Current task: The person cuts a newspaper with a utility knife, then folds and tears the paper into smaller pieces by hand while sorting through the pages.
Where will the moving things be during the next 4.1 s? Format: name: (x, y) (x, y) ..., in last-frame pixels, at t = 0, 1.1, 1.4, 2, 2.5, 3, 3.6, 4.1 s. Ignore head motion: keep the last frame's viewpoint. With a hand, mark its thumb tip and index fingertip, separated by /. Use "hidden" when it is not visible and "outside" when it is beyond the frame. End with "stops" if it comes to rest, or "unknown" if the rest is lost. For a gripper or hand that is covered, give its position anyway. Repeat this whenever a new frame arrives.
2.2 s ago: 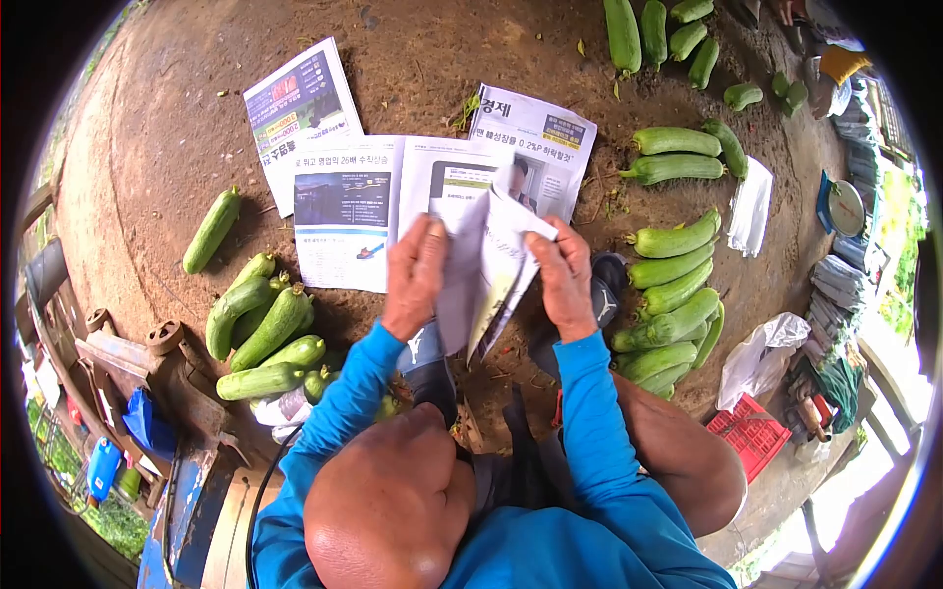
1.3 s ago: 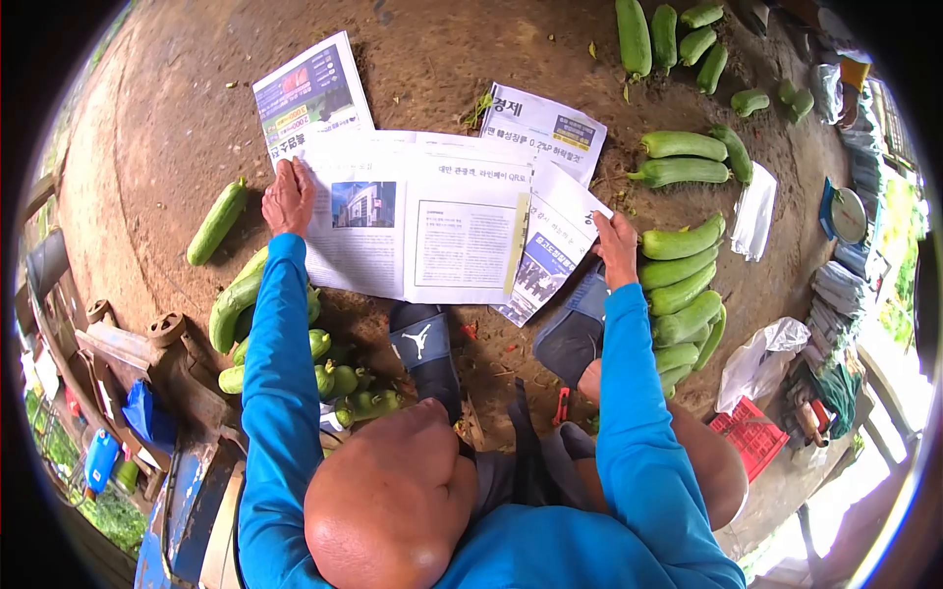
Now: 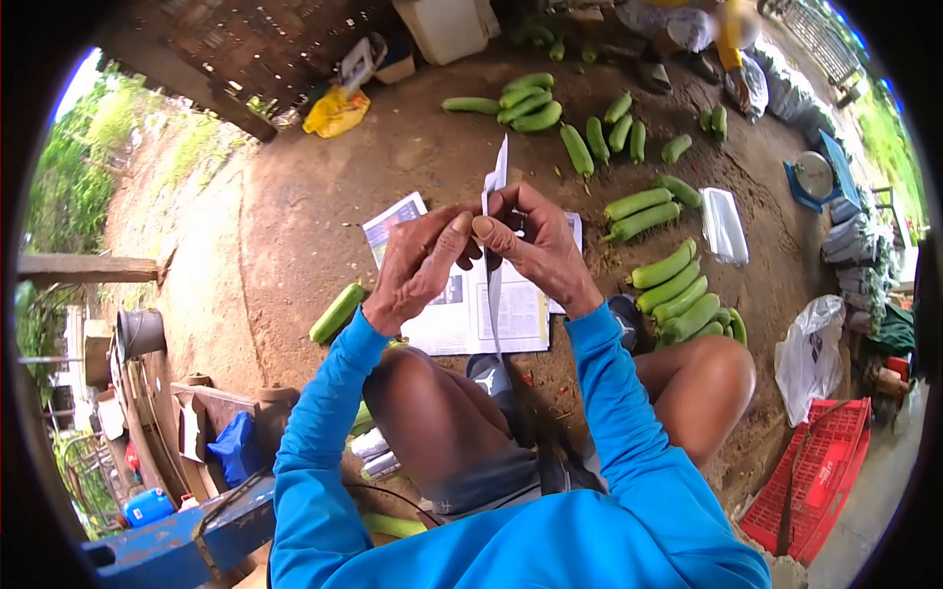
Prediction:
newspaper sheet with green hexagon graphic: (492, 243) (476, 327) (500, 330) (509, 341) (574, 273) (493, 316) (507, 328) (499, 319)
left hand: (468, 216)/(482, 209) (471, 331)/(468, 285) (496, 335)/(493, 286) (474, 295)/(465, 319) (323, 231)/(338, 228) (476, 269)/(469, 281) (471, 269)/(468, 258) (493, 292)/(500, 280)
right hand: (480, 221)/(492, 218) (471, 305)/(477, 295) (501, 302)/(501, 293) (538, 284)/(534, 289) (611, 248)/(611, 253) (494, 285)/(508, 261) (509, 293)/(506, 273) (516, 316)/(515, 283)

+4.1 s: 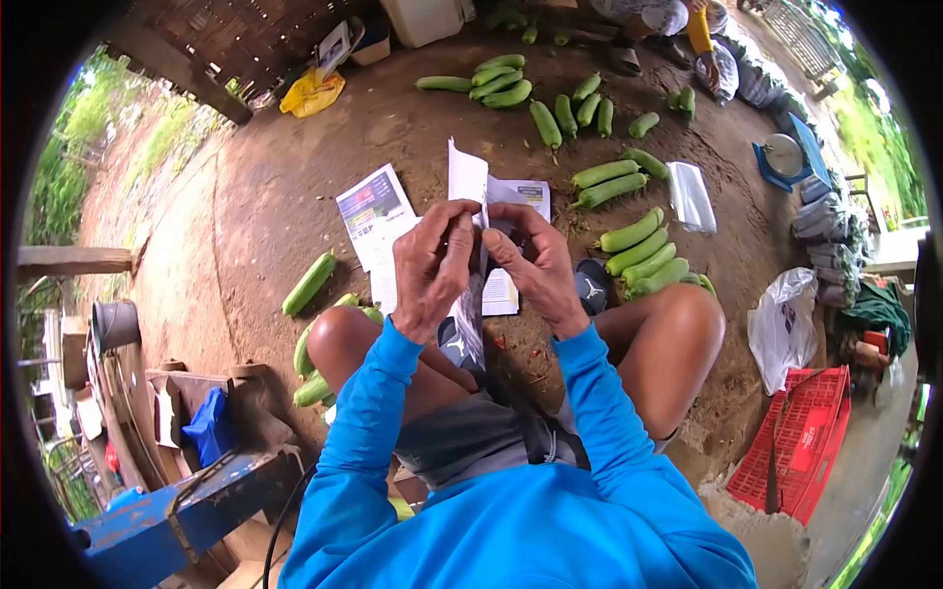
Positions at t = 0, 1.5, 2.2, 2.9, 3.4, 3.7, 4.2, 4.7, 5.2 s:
folded newspaper page with bold masthead and portrait: (520, 200) (520, 200) (537, 222) (523, 227) (555, 146) (715, 121) stops
newspaper sheet with green hexagon graphic: (470, 243) (678, 200) (652, 195) (667, 217) (670, 213) (674, 205) (674, 193) (598, 216) (553, 247)
left hand: (464, 216)/(471, 207) (482, 205)/(469, 205) (501, 194)/(488, 195) (496, 185)/(493, 189) (549, 100)/(543, 108) (569, 96)/(569, 104) (558, 294)/(550, 290) (568, 198)/(574, 182) (523, 258)/(525, 229)
right hand: (486, 235)/(485, 211) (724, 202)/(730, 191) (653, 233)/(652, 213) (664, 261)/(671, 234) (707, 235)/(720, 223) (707, 229)/(714, 218) (696, 190)/(695, 204) (606, 218)/(598, 209) (536, 281)/(549, 248)

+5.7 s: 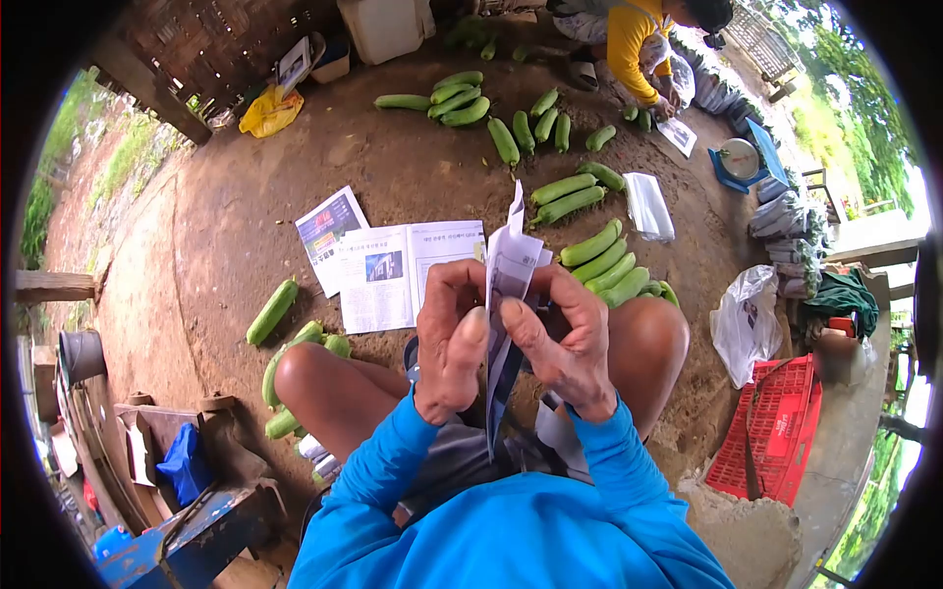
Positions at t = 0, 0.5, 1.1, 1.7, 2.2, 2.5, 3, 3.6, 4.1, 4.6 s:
newspaper sheet with group photo and tower photo: hidden (410, 262) (413, 283) (415, 271) (389, 213) (389, 213) (389, 213) (389, 213) (389, 213) hidden
newspaper sheet with green hexagon graphic: (507, 302) (462, 259) (468, 247) (486, 203) (462, 169) (443, 229) (433, 248) (422, 249) (405, 255) (401, 238)
left hand: (476, 297)/(478, 269) (342, 199)/(340, 210) (342, 262)/(337, 265) (358, 232)/(345, 227) (442, 192)/(446, 194) (425, 221)/(435, 223) (410, 251)/(420, 248) (420, 242)/(413, 256) (346, 268)/(343, 269) (347, 249)/(338, 252)
right hand: (500, 305)/(504, 284) (498, 213)/(492, 222) (483, 238)/(492, 244) (520, 226)/(516, 218) (452, 216)/(465, 183) (445, 254)/(472, 183) (425, 288)/(444, 200) (438, 254)/(432, 208) (474, 255)/(469, 241) (474, 238)/(469, 227)

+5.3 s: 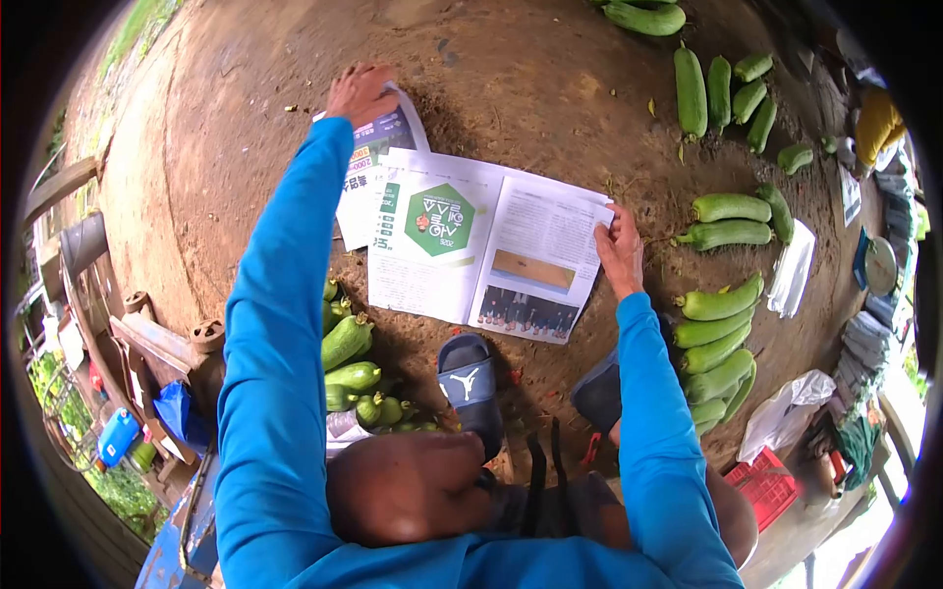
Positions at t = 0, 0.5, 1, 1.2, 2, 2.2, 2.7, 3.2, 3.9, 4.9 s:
newspaper section with colorful advertisement: (376, 147) (266, 194) (452, 565) (501, 496) (514, 502) (483, 563) outside outside outside (486, 561)
newspaper sheet with green hexagon graphic: (486, 244) outside stops
left hand: (390, 94)/(390, 70) (190, 269)/(181, 265) outside (280, 546)/(403, 514) outside/(538, 550) outside outside outside outside outside/(427, 585)
right hand: (600, 226)/(609, 206) (482, 318)/(507, 256) outside (586, 541)/(573, 517) (554, 558)/(516, 500) outside/(495, 577) outside outside outside outside

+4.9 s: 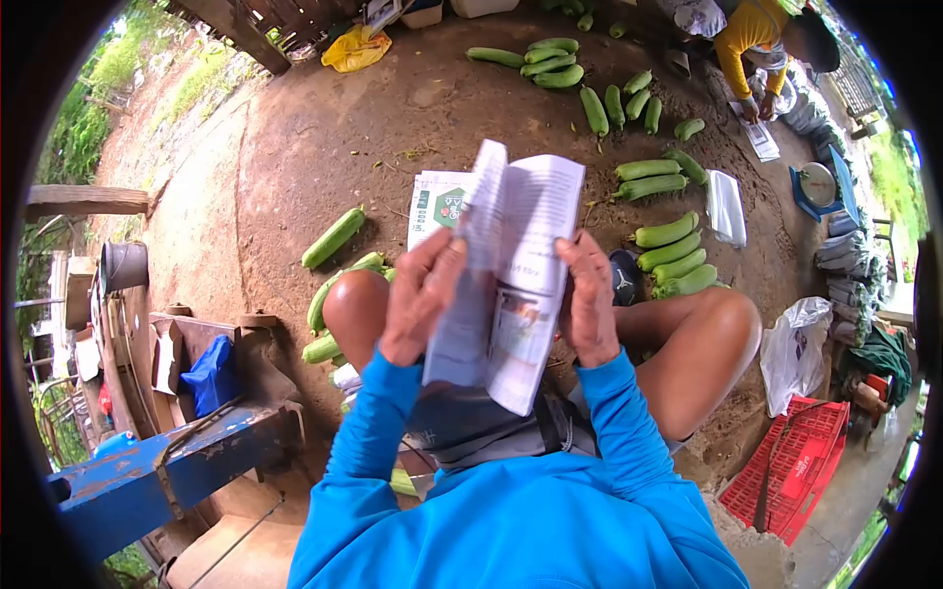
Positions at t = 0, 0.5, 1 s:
newspaper section with colorful advertisement: (504, 272) (482, 207) (499, 245)
left hand: (455, 244)/(459, 248) (368, 149)/(377, 155) (423, 209)/(418, 221)
right hand: (563, 240)/(547, 243) (608, 215)/(605, 224) (583, 234)/(584, 242)

